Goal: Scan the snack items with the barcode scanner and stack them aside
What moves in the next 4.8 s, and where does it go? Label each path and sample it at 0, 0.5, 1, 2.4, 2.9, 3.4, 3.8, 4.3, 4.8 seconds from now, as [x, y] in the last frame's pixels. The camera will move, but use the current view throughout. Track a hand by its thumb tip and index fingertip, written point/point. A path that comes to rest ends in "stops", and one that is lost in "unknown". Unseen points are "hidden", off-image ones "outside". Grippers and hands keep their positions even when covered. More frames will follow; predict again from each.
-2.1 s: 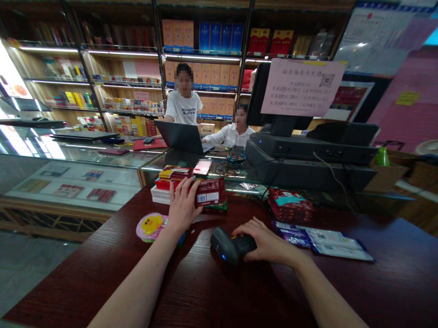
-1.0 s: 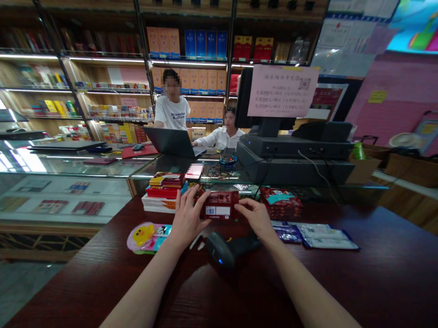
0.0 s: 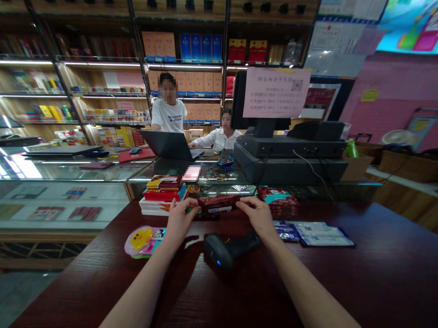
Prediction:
dark red and green snack packet: [218, 204] [218, 203] [208, 204] [202, 205] [202, 205] [214, 203] stops
left hand: [199, 208]/[198, 208] [196, 205]/[198, 204] [190, 204]/[193, 206] [199, 215]/[190, 207] [194, 212]/[190, 207] [199, 207]/[194, 204] [223, 201]/[222, 194] [254, 199]/[254, 188] [265, 195]/[261, 190]
right hand: [237, 202]/[237, 203] [236, 205]/[234, 204] [227, 203]/[221, 201] [213, 212]/[214, 201] [215, 213]/[214, 203] [221, 207]/[218, 198] [245, 197]/[240, 190] [282, 192]/[277, 188] [294, 194]/[289, 193]

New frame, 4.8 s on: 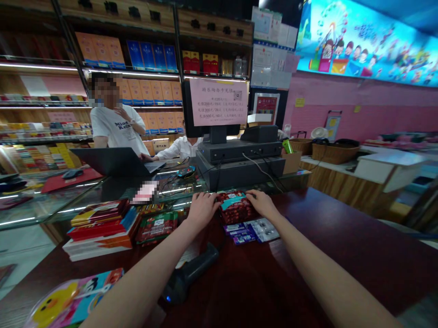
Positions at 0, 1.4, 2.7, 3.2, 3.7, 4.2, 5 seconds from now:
dark red and teal snack packet: [233, 200] [212, 200] [171, 223] [175, 222] [168, 227] [165, 231] [163, 232]
left hand: [220, 203]/[218, 197] [194, 202]/[193, 203] [153, 232]/[157, 229] [156, 241]/[163, 221] [156, 240]/[156, 225] [150, 236]/[153, 227] [164, 249]/[155, 212]
right hand: [248, 195]/[245, 194] [228, 200]/[228, 201] [194, 219]/[193, 221] [196, 217]/[196, 216] [189, 223]/[190, 220] [189, 226]/[183, 224] [182, 221]/[186, 227]

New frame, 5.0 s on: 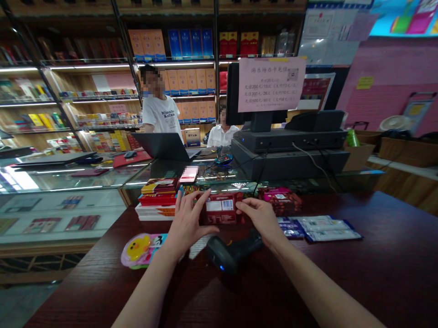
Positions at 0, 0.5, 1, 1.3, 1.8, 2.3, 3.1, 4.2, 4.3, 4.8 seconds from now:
black handheld barcode scanner: [231, 254] [231, 254] [231, 254] [231, 254] [229, 253] [238, 217] [241, 219] [232, 258] stops
dark red and teal snack packet: [221, 209] [220, 209] [216, 207] [206, 202] [195, 199] [196, 200] stops
left hand: [215, 224]/[210, 191] [208, 220]/[209, 190] [204, 219]/[205, 192] [196, 215]/[194, 188] [186, 212]/[183, 187] [187, 213]/[185, 188] stops
right hand: [235, 202]/[237, 209] [234, 202]/[236, 209] [235, 204]/[233, 199] [243, 238]/[232, 220] [246, 264]/[228, 245] [244, 232]/[235, 214] [249, 235]/[239, 218] [251, 272]/[232, 249] [251, 272]/[232, 249] [245, 253]/[231, 238]

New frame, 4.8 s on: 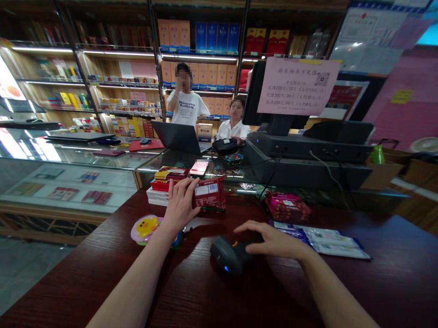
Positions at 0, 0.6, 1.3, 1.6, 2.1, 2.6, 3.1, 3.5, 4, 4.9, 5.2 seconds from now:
dark red and teal snack packet: [207, 193] [227, 206] [230, 205] [231, 202] [224, 190] [216, 193] [211, 194] stops
left hand: [197, 203]/[198, 179] [211, 214]/[219, 190] [216, 216]/[217, 186] [212, 207]/[207, 182] [201, 192]/[203, 193] [197, 192]/[202, 193] [195, 191]/[199, 192] [194, 195]/[199, 192] [193, 196]/[200, 192] [198, 207]/[200, 199] [198, 205]/[200, 199]
right hand: [247, 249]/[234, 233] [241, 209]/[241, 203] [244, 208]/[245, 209] [246, 204]/[247, 205] [239, 193]/[239, 194] [230, 196]/[228, 198] [225, 197]/[223, 198] [227, 198]/[223, 198] [234, 203]/[224, 197] [224, 210]/[223, 198] [224, 209]/[223, 198]

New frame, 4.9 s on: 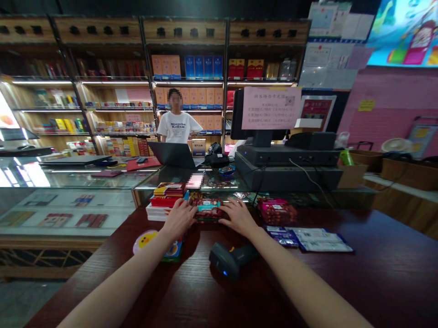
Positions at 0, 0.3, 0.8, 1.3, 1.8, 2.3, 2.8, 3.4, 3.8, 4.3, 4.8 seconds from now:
dark red and pink snack packet: [277, 207] [277, 207] [277, 207] [277, 207] [277, 207] [280, 205] [280, 205] [279, 200] [252, 203] [238, 197] [227, 205]
left hand: [196, 219]/[198, 211] [196, 217]/[197, 211] [198, 217]/[198, 208] [219, 209]/[220, 201] [246, 210]/[246, 201] [261, 209]/[264, 202] [263, 203]/[263, 204] [258, 200]/[258, 201] [236, 194]/[235, 195] [219, 195]/[217, 197] [210, 206]/[210, 200]
right hand: [220, 219]/[219, 208] [220, 218]/[219, 208] [222, 216]/[220, 205] [241, 207]/[238, 200] [273, 204]/[268, 198] [292, 204]/[286, 202] [292, 206]/[290, 206] [291, 202]/[291, 206] [266, 201]/[267, 204] [254, 199]/[250, 204] [238, 205]/[242, 210]

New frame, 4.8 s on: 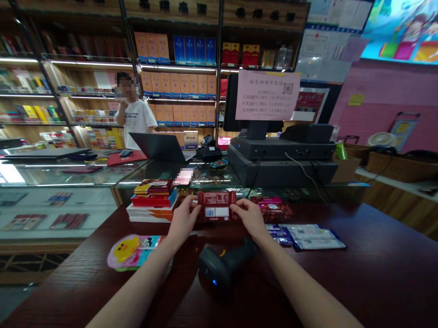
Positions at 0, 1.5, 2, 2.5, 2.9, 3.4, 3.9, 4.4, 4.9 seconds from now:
black handheld barcode scanner: [224, 263] [224, 263] [224, 263] [225, 265] [221, 262] [217, 244] [216, 245] [221, 264] [221, 265]
dark red and pink snack packet: [217, 206] [196, 215] [186, 207] [180, 203] [178, 206] [178, 206] [179, 206] [181, 206] [187, 207]
left hand: [199, 206]/[200, 199] [196, 227]/[197, 200] [187, 218]/[183, 195] [180, 215]/[176, 192] [182, 216]/[177, 192] [183, 217]/[180, 193] [184, 217]/[180, 193] [183, 216]/[179, 192] [187, 217]/[183, 193]
right hand: [230, 204]/[234, 209] [219, 211]/[220, 213] [226, 223]/[221, 219] [245, 274]/[226, 240] [240, 264]/[219, 247] [225, 256]/[215, 236] [223, 258]/[215, 237] [236, 275]/[218, 253] [228, 225]/[223, 221]

